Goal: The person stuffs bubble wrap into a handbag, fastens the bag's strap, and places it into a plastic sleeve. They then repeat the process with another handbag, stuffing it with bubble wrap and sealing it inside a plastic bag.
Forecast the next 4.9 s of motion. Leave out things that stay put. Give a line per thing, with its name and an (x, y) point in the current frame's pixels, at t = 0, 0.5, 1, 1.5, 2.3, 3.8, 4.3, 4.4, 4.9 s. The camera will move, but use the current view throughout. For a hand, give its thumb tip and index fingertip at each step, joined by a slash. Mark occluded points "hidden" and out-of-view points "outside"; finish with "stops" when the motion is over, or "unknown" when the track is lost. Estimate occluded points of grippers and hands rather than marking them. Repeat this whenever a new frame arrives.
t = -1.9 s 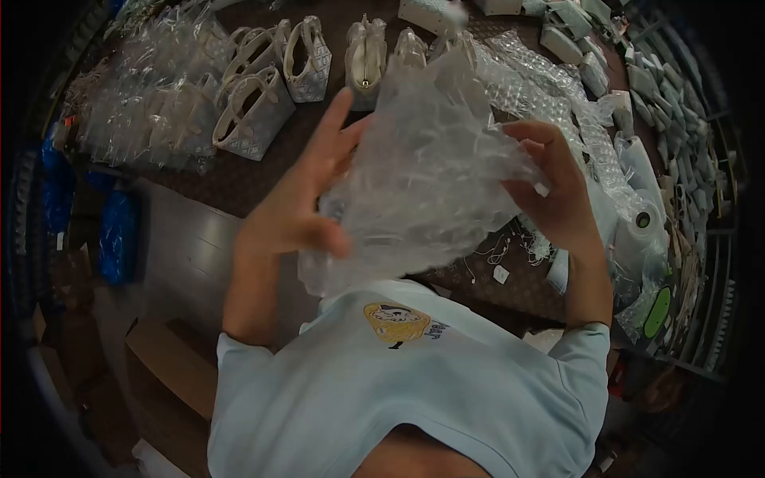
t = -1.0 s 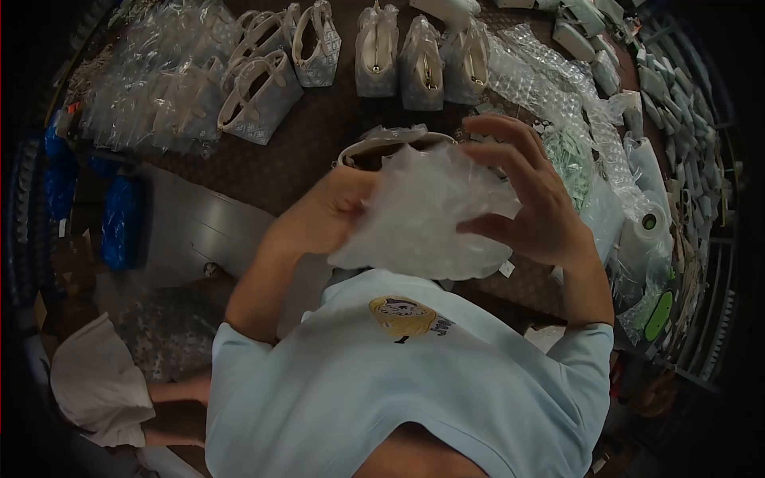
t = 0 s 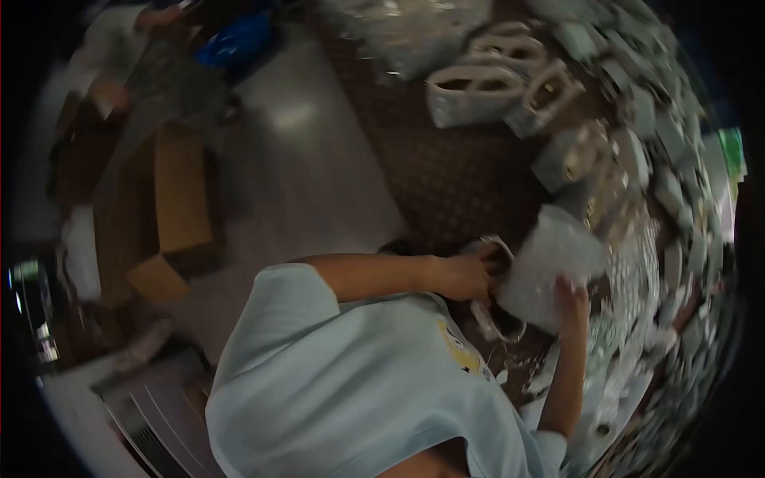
clear bubble wrap sheet: (552, 265) (510, 278) hidden hidden hidden hidden hidden hidden hidden
grey handbag with cream handles: (493, 287) (505, 289) (503, 292) (491, 293) (500, 281) (537, 297) (525, 302) (523, 298) (531, 305)
left hand: (474, 296)/(488, 307) (489, 290)/(487, 288) (504, 289)/(492, 284) (482, 284)/(489, 279) (479, 283)/(497, 268) (519, 260)/(534, 263) (527, 262)/(535, 253) (526, 259)/(533, 251) (546, 262)/(555, 261)
right hand: (555, 280)/(553, 274) (517, 305)/(521, 285) (496, 303)/(497, 284) (477, 295)/(482, 282) (492, 280)/(494, 279) (541, 318)/(548, 300) (525, 322)/(537, 308) (525, 322)/(536, 310) (533, 324)/(539, 320)

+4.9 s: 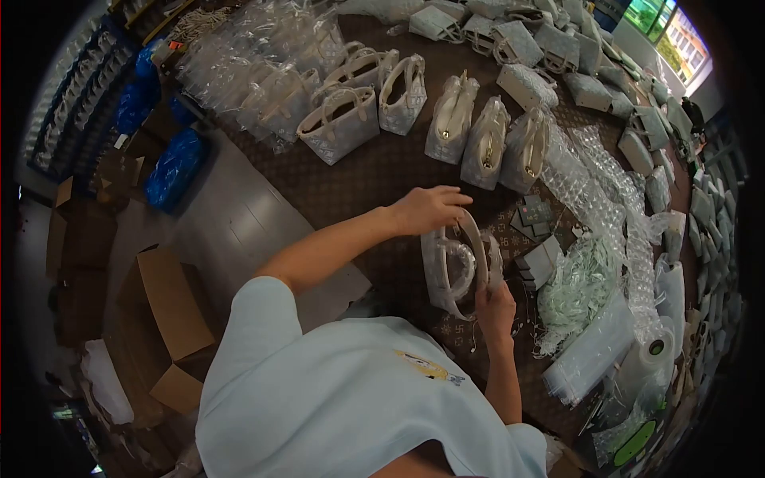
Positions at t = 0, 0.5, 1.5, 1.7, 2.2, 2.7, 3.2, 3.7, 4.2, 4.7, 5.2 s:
grey handbag with cream handles: (457, 265) (443, 255) (419, 229) (423, 230) (407, 209) (401, 212) (428, 226) (577, 183) (564, 144) (560, 153) (560, 153)
grey handbag with cream handles: (339, 124) (339, 124) (339, 124) (339, 124) (339, 124) (339, 124) (339, 124) (339, 124) (339, 124) (342, 131) (422, 197)
left hand: (452, 220)/(461, 214) (446, 199)/(453, 205) (421, 192)/(429, 189) (420, 194)/(425, 188) (411, 144)/(420, 151) (412, 165)/(419, 160) (416, 164)/(419, 165) (541, 174)/(537, 168) (435, 116)/(439, 103) (322, 145)/(319, 135) (398, 210)/(397, 204)
right hand: (482, 285)/(488, 278) (431, 264)/(434, 238) (423, 199)/(429, 198) (418, 211)/(422, 193) (407, 251)/(407, 245) (390, 255)/(388, 251) (443, 255)/(448, 256) (581, 210)/(580, 218) (565, 165)/(565, 164) (553, 258)/(555, 256) (603, 332)/(606, 333)

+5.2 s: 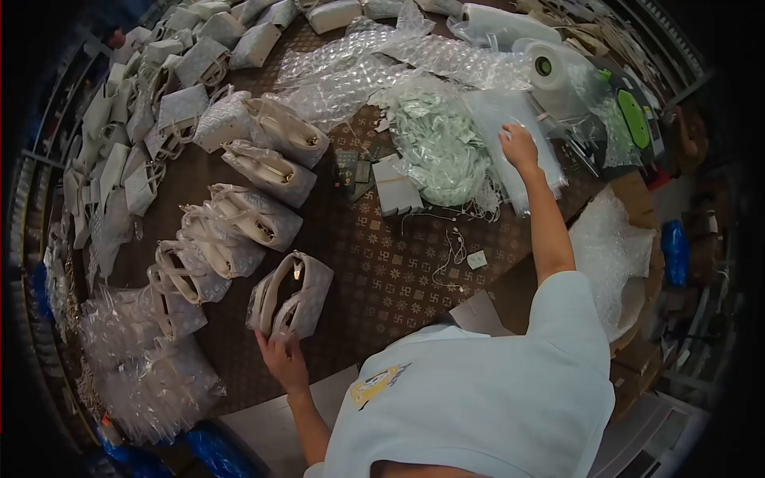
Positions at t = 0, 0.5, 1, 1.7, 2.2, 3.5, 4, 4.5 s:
grey handbag with cream handles: (290, 298) (291, 296) (284, 303) (284, 303) (284, 303) (294, 293) (330, 323) (341, 313)
clear bubble wrap sheet: (460, 62) (427, 50) (350, 268) (298, 309) (347, 337) (353, 327) (322, 343) hidden
left hand: (293, 340)/(288, 339) (323, 322)/(307, 306) (303, 336)/(301, 316) (307, 360)/(329, 321) (340, 362)/(340, 325) (280, 346)/(255, 324) (338, 362)/(331, 338) (329, 347)/(318, 335)
right hand: (500, 134)/(503, 129) (422, 82)/(423, 74) (395, 158)/(411, 125) (337, 364)/(321, 348) (385, 346)/(364, 349) (378, 342)/(358, 320) (336, 327)/(306, 324) (328, 322)/(315, 320)

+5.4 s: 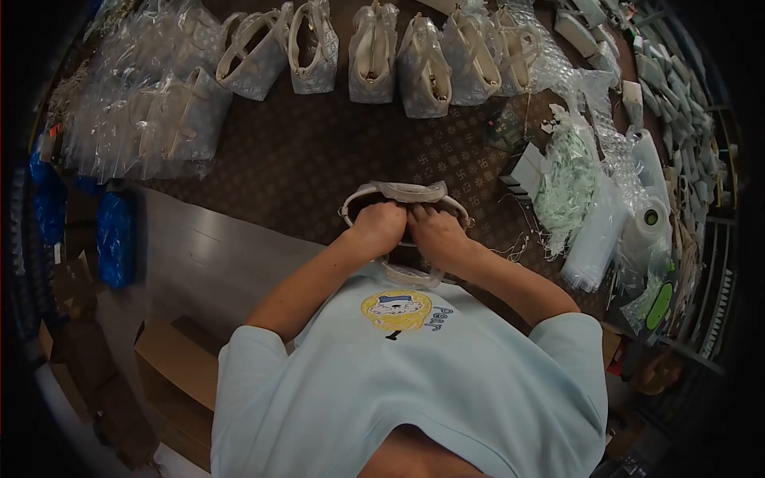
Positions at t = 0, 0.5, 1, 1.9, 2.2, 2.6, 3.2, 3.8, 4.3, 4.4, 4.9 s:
grey handbag with cream handles: (406, 225) (403, 215) (403, 219) (422, 211) (415, 219) (418, 223) (424, 216) (402, 232) (399, 228) stops
left hand: (396, 231)/(396, 224) (400, 221)/(400, 205) (398, 228)/(396, 220) (394, 255)/(394, 219) (397, 172)/(410, 167) (427, 177)/(435, 170) (439, 148)/(447, 154) (419, 151)/(429, 155) (410, 150)/(421, 151) (407, 151)/(418, 150) (400, 144)/(410, 147)
right hand: (413, 236)/(414, 222) (414, 217)/(412, 204) (414, 227)/(416, 225) (399, 226)/(411, 191) (376, 210)/(388, 182) (382, 209)/(381, 188) (395, 205)/(398, 193) (418, 175)/(418, 165) (413, 166)/(413, 159) (411, 171)/(410, 165) (409, 222)/(406, 219)

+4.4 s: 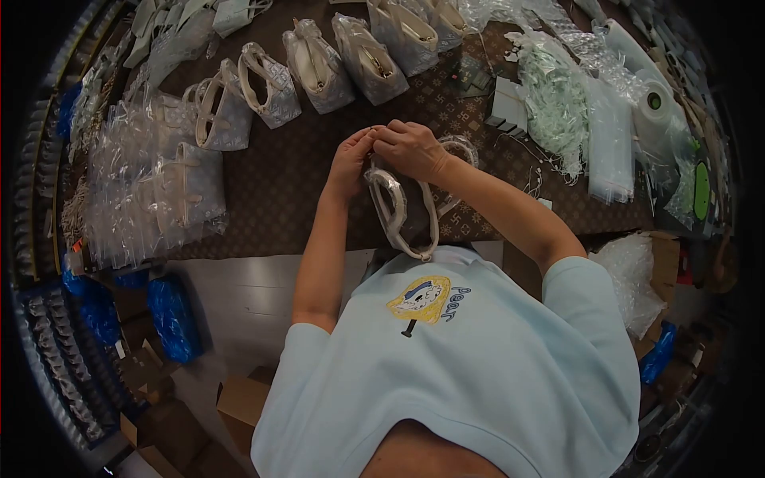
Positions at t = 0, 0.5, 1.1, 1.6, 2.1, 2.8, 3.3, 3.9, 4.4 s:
grey handbag with cream handles: (403, 206) (400, 204) (387, 202) (440, 120) (441, 69) (441, 69) (441, 69) (441, 69) hidden
grey handbag with cream handles: (221, 108) (221, 108) (221, 108) (221, 108) (215, 110) (348, 200) (383, 149) (359, 147) (359, 147)
clear bubble wrap sheet: hidden hidden hidden hidden hidden hidden outside outside (480, 76)
left hand: (372, 133)/(383, 128) (365, 130)/(376, 129) (364, 151)/(367, 133) (357, 126)/(353, 114) (225, 128)/(202, 118) (325, 223)/(337, 210) (331, 179)/(343, 160) (419, 133)/(426, 115) (441, 81)/(452, 77)
right hand: (384, 150)/(379, 144) (402, 196)/(398, 195) (410, 265)/(403, 252) (439, 167)/(447, 162) (417, 124)/(419, 103) (371, 169)/(367, 154) (530, 96)/(528, 92) (538, 7)/(535, 1) (443, 245)/(392, 212)

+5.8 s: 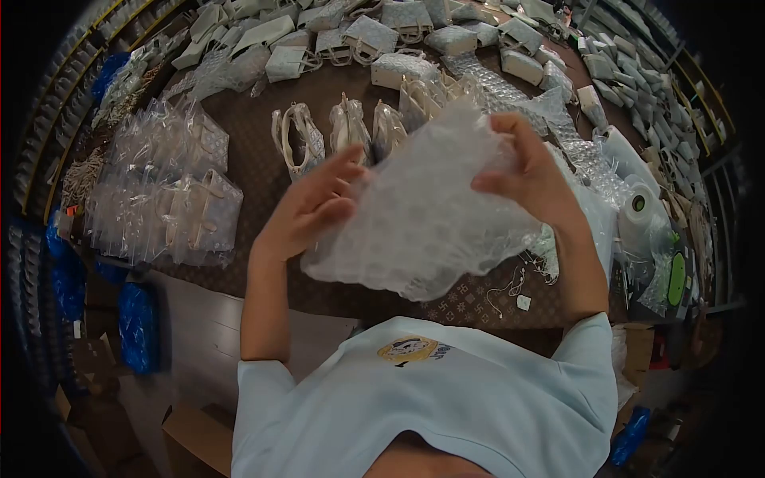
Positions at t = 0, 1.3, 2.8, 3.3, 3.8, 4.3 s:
grey handbag with cream handles: hidden (390, 236) (386, 253) (388, 244) stops
clear bubble wrap sheet: (424, 209) (458, 190) (381, 252) hidden hidden hidden
left hand: (370, 222)/(381, 170) (378, 264)/(381, 233) (375, 246)/(366, 239) (388, 250)/(387, 231) (384, 246)/(377, 245) (383, 252)/(384, 237)
right hand: (473, 208)/(463, 140) (492, 206)/(506, 180) (395, 261)/(383, 246) (406, 251)/(396, 244) (403, 245)/(401, 240) (395, 255)/(394, 244)

